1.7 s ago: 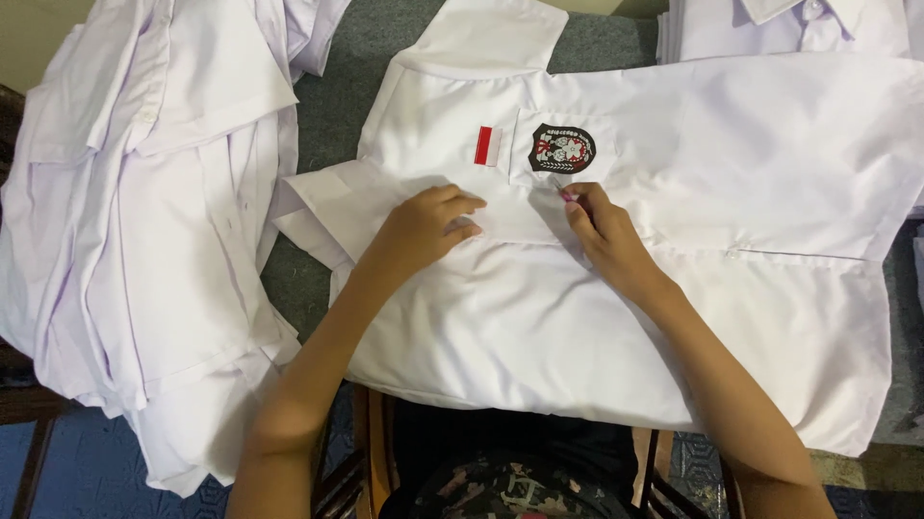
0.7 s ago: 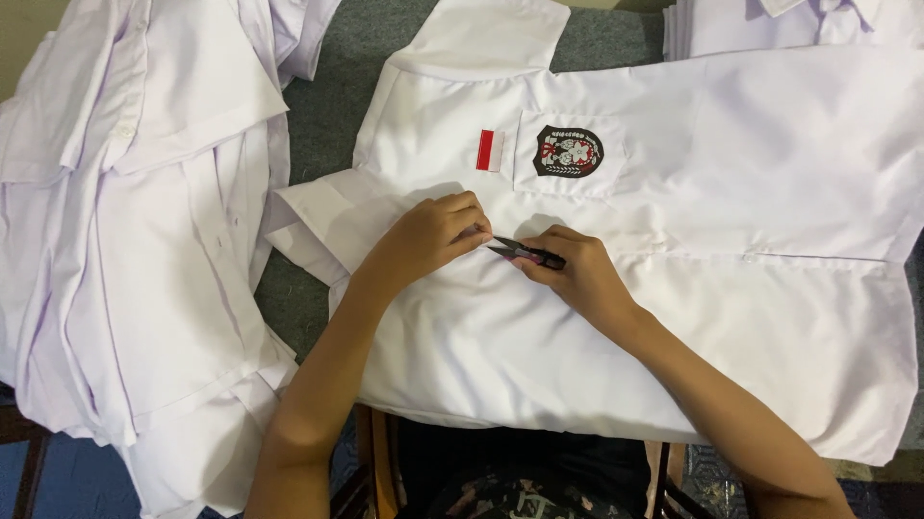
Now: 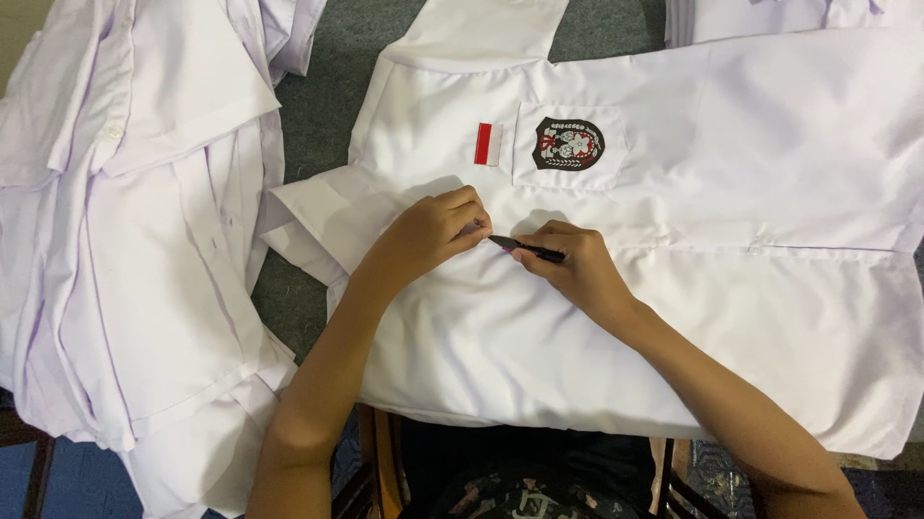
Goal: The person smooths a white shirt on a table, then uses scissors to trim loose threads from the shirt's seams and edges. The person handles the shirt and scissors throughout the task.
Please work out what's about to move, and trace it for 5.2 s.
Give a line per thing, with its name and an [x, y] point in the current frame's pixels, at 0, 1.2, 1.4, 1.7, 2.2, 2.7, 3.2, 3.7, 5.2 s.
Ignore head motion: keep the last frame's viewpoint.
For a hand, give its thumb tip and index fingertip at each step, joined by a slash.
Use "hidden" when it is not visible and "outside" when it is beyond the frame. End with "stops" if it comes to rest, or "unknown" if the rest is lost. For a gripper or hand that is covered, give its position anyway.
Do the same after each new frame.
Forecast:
black and pink thread snips: [528, 248] [545, 229] [583, 205] [614, 172] [624, 173] [610, 187] [595, 199] [546, 228] [533, 247]
left hand: [484, 234]/[481, 229] [402, 154]/[397, 157] [334, 135]/[334, 151] [310, 139]/[307, 137] [447, 213]/[461, 195] [487, 246]/[486, 233] [487, 229]/[476, 230] stops
right hand: [517, 252]/[515, 241] [532, 240]/[535, 220] [561, 206]/[572, 196] [615, 179]/[619, 169] [616, 179]/[614, 174] [599, 191]/[599, 185] [579, 197]/[592, 213] [537, 236]/[538, 212] [523, 257]/[520, 234]

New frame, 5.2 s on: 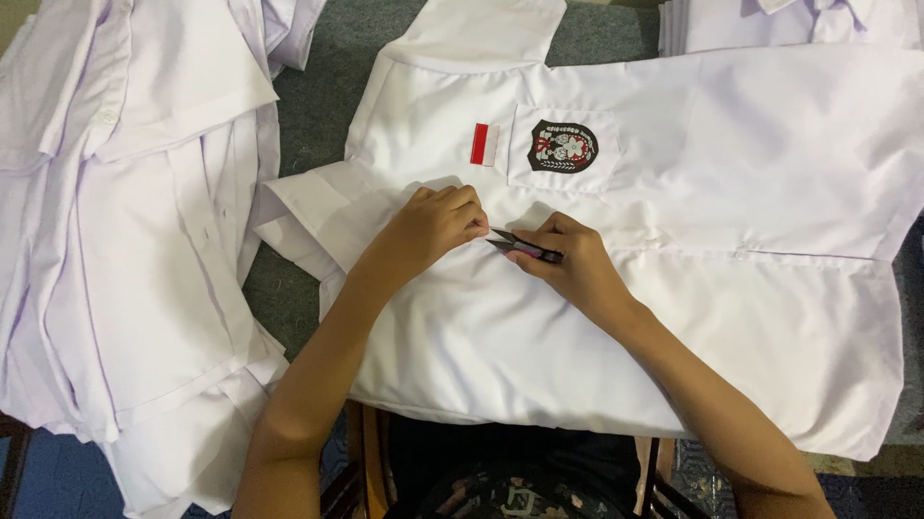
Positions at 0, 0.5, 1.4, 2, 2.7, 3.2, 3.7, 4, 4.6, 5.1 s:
black and pink thread snips: [525, 247] [517, 244] [517, 246] [517, 246] [550, 217] [575, 203] [592, 194] [610, 188] [622, 219] [636, 224]
left hand: [480, 231]/[476, 226] [479, 234]/[475, 229] [478, 233]/[472, 228] [481, 232]/[472, 229] [397, 156]/[391, 155] [309, 145]/[314, 124] [317, 144]/[316, 120] [397, 159]/[407, 155] [555, 233]/[552, 225] [564, 243]/[558, 239]
right hand: [516, 257]/[513, 234] [509, 250]/[506, 233] [508, 252]/[502, 234] [508, 249]/[502, 235] [537, 226]/[543, 202] [557, 208]/[567, 184] [575, 197]/[587, 173] [590, 191]/[603, 167] [603, 232]/[603, 202] [621, 238]/[616, 209]

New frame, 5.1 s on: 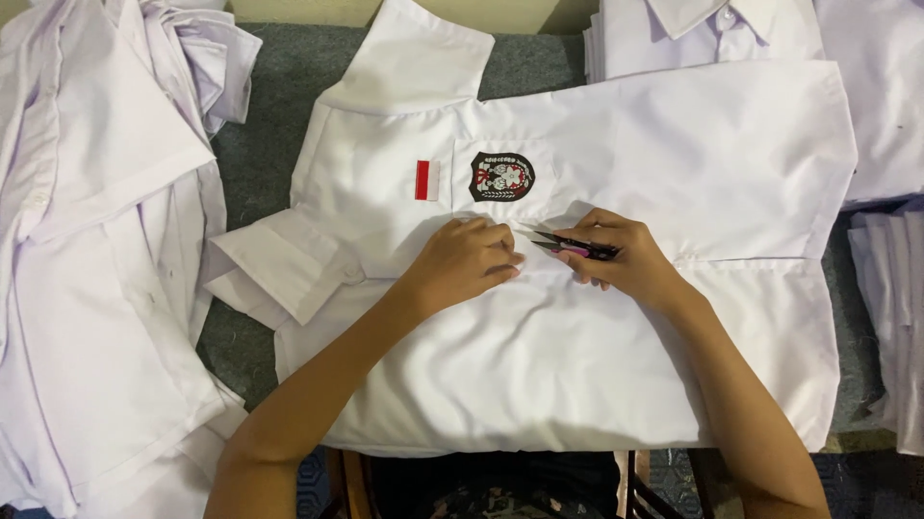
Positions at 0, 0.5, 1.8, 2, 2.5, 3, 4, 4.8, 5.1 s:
black and pink thread snips: [576, 247] [572, 253] [552, 270] [551, 270] [550, 270] [552, 269] [550, 269] [552, 265] [589, 230]
left hand: [513, 269]/[508, 265] [508, 257]/[503, 256] [511, 254]/[496, 253] [512, 253]/[497, 253] [510, 253]/[497, 253] [510, 254]/[496, 253] [511, 255]/[497, 253] [452, 202]/[442, 208] [280, 137]/[285, 147]
right hand: [563, 261]/[556, 234] [560, 266]/[553, 241] [546, 281]/[537, 262] [545, 278]/[535, 260] [543, 281]/[533, 263] [546, 280]/[537, 260] [544, 276]/[534, 257] [544, 277]/[535, 254] [569, 233]/[565, 215]

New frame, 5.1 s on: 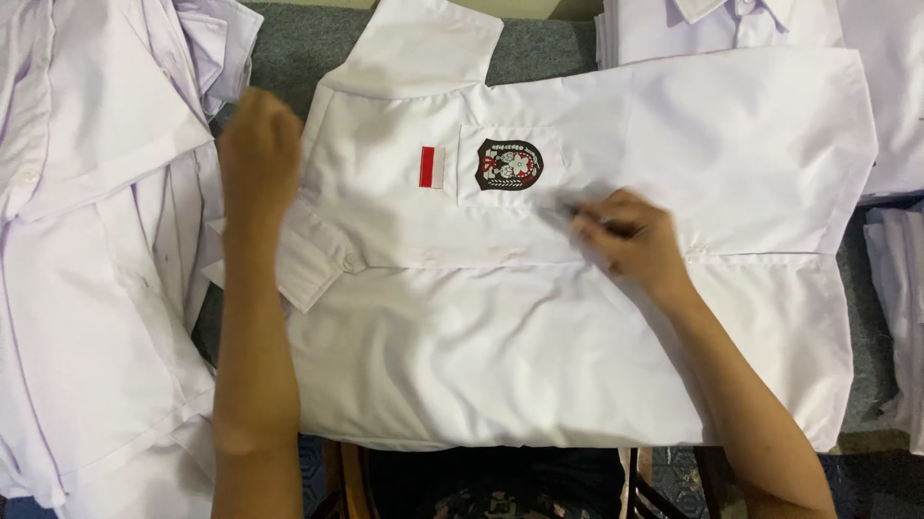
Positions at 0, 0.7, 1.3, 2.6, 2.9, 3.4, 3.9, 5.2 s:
black and pink thread snips: [598, 219] [700, 146] [728, 138] [714, 140] [713, 140] [703, 140] [658, 254] [641, 269]
left hand: [279, 117]/[284, 128] [262, 116]/[257, 138] [490, 224]/[514, 222] [580, 254]/[582, 253] [590, 256]/[581, 255] [595, 251]/[589, 246] [593, 245]/[585, 249] [589, 250]/[575, 242]
right hand: [577, 222]/[573, 203] [700, 150]/[687, 156] [728, 139]/[729, 133] [717, 145]/[723, 131] [714, 146]/[719, 133] [707, 146]/[712, 133] [642, 260]/[649, 243] [626, 278]/[628, 256]

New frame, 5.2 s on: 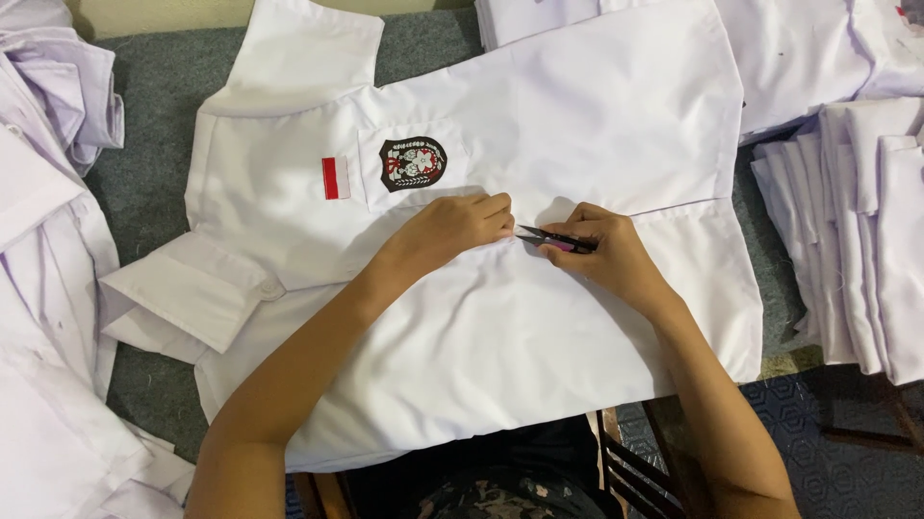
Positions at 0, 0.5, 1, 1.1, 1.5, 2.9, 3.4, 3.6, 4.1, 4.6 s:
left hand: [507, 231]/[492, 225] [509, 227]/[491, 221] [506, 228]/[489, 216] [508, 231]/[491, 220] [497, 221]/[490, 230] [509, 232]/[494, 227] [510, 223]/[498, 227] [507, 219]/[500, 224] [502, 216]/[499, 218] [495, 215]/[500, 214]

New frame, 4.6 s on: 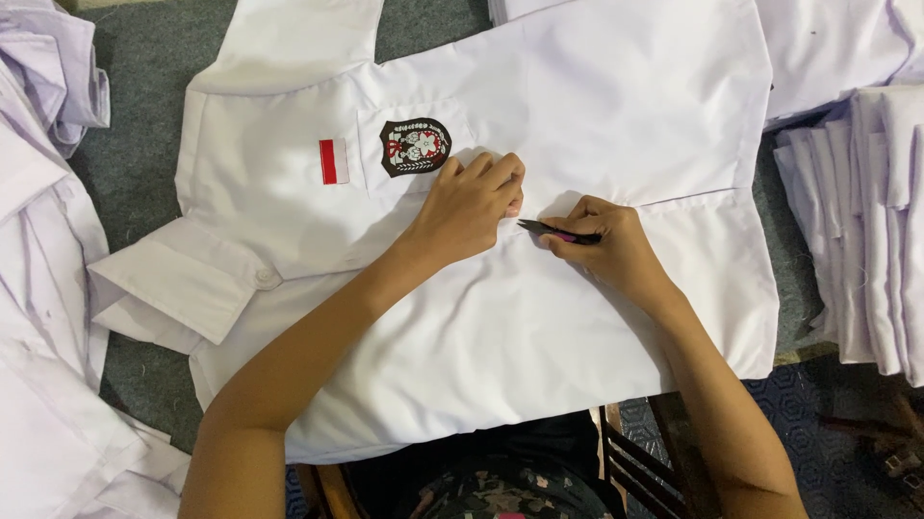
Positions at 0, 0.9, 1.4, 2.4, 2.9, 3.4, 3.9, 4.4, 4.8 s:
black and pink thread snips: [559, 232] [560, 232] [627, 191] [634, 163] [670, 166] [682, 158] [682, 159] [777, 142] [810, 145]
left hand: [501, 202]/[506, 201] [511, 204]/[505, 202] [510, 249]/[516, 205] [489, 227]/[495, 235] [537, 310]/[523, 307] [501, 247]/[499, 222] [477, 229]/[489, 240] [566, 357]/[550, 350] [582, 374]/[554, 363]
right hand: [547, 240]/[545, 223] [547, 240]/[546, 219] [612, 202]/[619, 172] [636, 168]/[629, 157] [676, 152]/[654, 153] [703, 136]/[663, 139] [703, 135]/[662, 139] [758, 128]/[741, 130] [779, 136]/[767, 159]

